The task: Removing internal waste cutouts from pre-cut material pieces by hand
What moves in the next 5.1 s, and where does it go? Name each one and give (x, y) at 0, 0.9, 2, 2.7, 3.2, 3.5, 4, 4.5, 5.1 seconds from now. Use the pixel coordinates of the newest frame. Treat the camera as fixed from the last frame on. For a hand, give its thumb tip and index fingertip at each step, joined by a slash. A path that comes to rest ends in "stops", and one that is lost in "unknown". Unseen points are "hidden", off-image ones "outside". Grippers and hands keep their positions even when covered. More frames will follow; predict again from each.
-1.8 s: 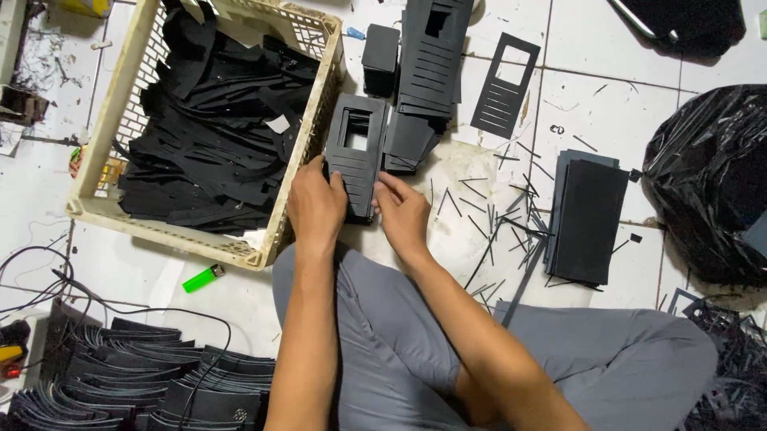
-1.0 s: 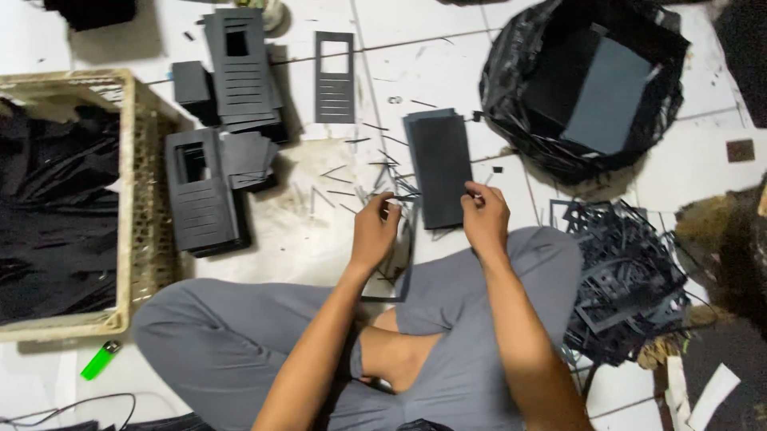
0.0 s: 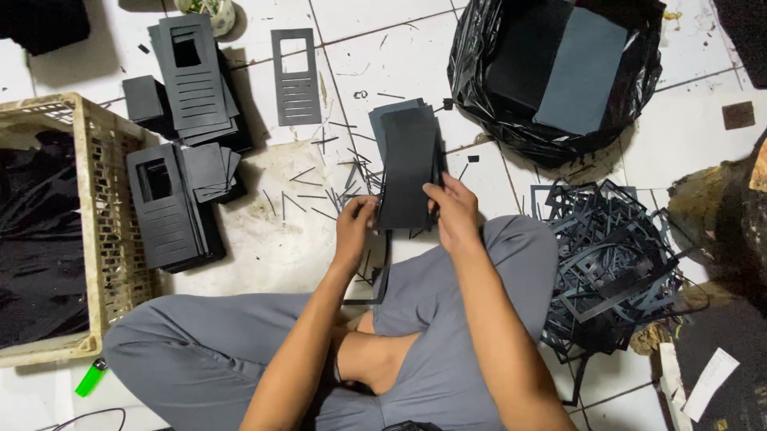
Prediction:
black slotted wallet panel: (407, 170) (344, 253) (322, 255) (340, 278) (344, 275) (339, 274) (343, 284) (340, 257) (297, 215)
small black rectangular cutout: hidden (346, 233) (203, 166) stops
thin black border offcut: hidden hidden hidden hidden (289, 258) (254, 275) (281, 266) (251, 312) (266, 359)
left hand: (373, 204)/(378, 200) (324, 230)/(336, 241) (282, 226)/(299, 228) (334, 240)/(331, 244) (343, 254)/(343, 254) (314, 224)/(332, 233) (292, 228)/(314, 231) (320, 231)/(337, 226) (290, 223)/(295, 226)
right hand: (426, 185)/(437, 174) (334, 254)/(338, 205) (236, 166)/(236, 153) (356, 232)/(353, 228) (363, 212)/(358, 214) (354, 217)/(344, 219) (309, 264)/(310, 266) (352, 216)/(351, 218) (334, 249)/(341, 243)

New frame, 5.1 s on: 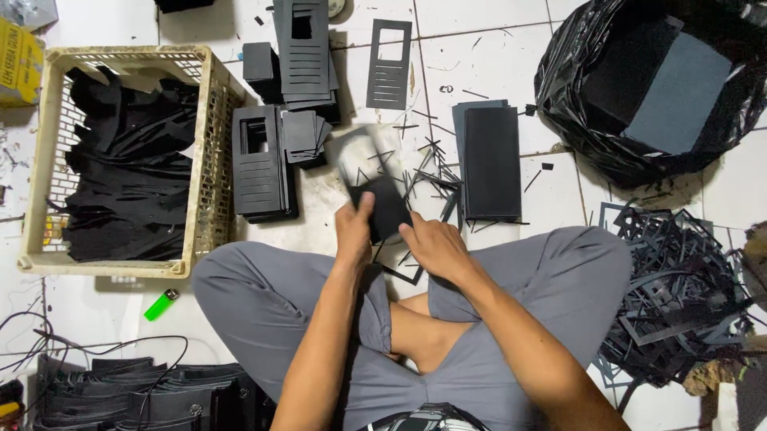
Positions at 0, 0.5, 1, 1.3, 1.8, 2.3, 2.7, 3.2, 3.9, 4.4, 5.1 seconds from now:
black slotted wallet panel: (374, 189) (327, 192) (372, 190) (414, 207) (408, 210) (410, 209) (408, 207) (404, 201) stops
left hand: (369, 194)/(371, 199) (321, 199)/(335, 214) (369, 191)/(369, 185) (399, 202)/(409, 203) (395, 206)/(395, 208) (413, 211)/(409, 207) (409, 207)/(406, 204) (408, 205)/(403, 208) (413, 205)/(408, 203) (413, 203)/(407, 207) (414, 208)/(410, 211)
right hand: (406, 225)/(410, 222) (416, 239)/(412, 227) (430, 215)/(411, 203) (421, 211)/(419, 198) (421, 213)/(419, 209) (421, 214)/(420, 212) (419, 212)/(418, 209) (418, 212)/(418, 209) (420, 207)/(420, 207) (418, 212)/(418, 211) (417, 209)/(417, 213)

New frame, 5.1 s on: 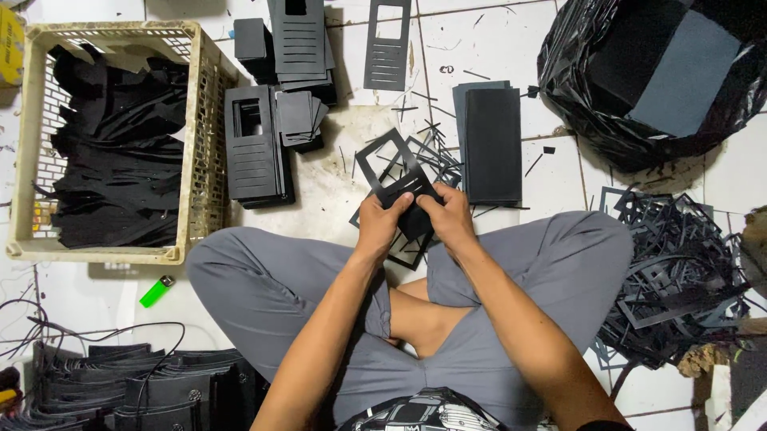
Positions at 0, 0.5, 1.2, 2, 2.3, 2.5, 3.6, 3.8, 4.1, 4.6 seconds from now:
left hand: (413, 197)/(409, 200) (401, 183)/(397, 186) (414, 194)/(410, 195) (413, 192)/(404, 193) (413, 196)/(409, 198) (410, 194)/(408, 199) (409, 197)/(403, 197) (409, 196)/(404, 196) (413, 200)/(406, 196) (383, 175)/(389, 194)

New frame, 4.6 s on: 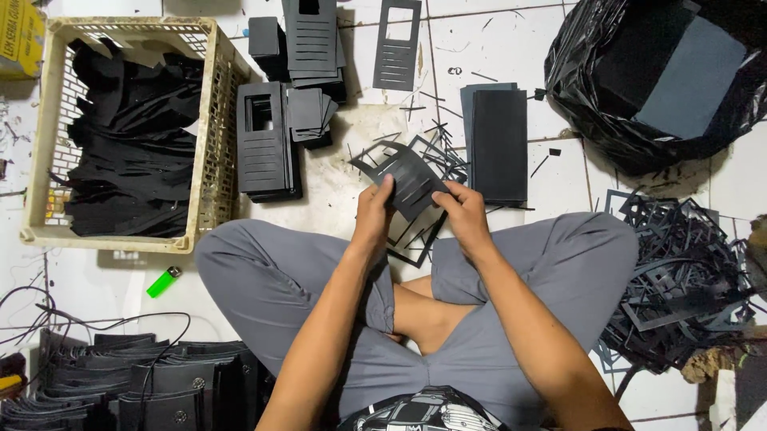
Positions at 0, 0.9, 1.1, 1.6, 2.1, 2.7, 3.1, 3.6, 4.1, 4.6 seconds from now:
left hand: (394, 171)/(399, 190) (389, 173)/(405, 190) (403, 179)/(408, 197) (413, 192)/(413, 204) (396, 182)/(401, 183) (413, 193)/(411, 177) (408, 197)/(410, 189) (402, 186)/(404, 170) (413, 197)/(411, 171) (411, 197)/(408, 166)
right hand: (434, 195)/(430, 198) (422, 186)/(425, 167) (421, 186)/(417, 174) (421, 189)/(420, 187) (423, 183)/(425, 166) (420, 184)/(419, 184) (444, 173)/(442, 173) (424, 186)/(420, 175) (422, 191)/(418, 181) (421, 192)/(423, 189)

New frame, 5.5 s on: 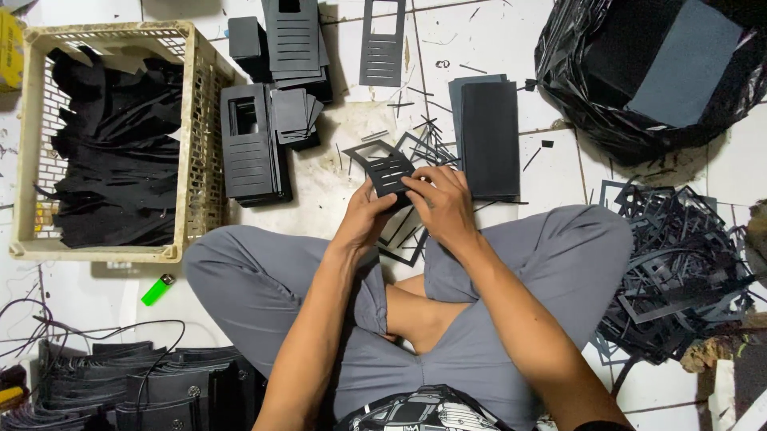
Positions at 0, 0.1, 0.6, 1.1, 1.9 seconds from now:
left hand: (396, 198)/(389, 170) (396, 199)/(390, 170) (391, 189)/(391, 172) (383, 185)/(382, 168) (384, 208)/(382, 164)
right hand: (408, 190)/(402, 181) (408, 189)/(402, 181) (429, 177)/(443, 145) (404, 196)/(401, 191) (450, 170)/(453, 157)

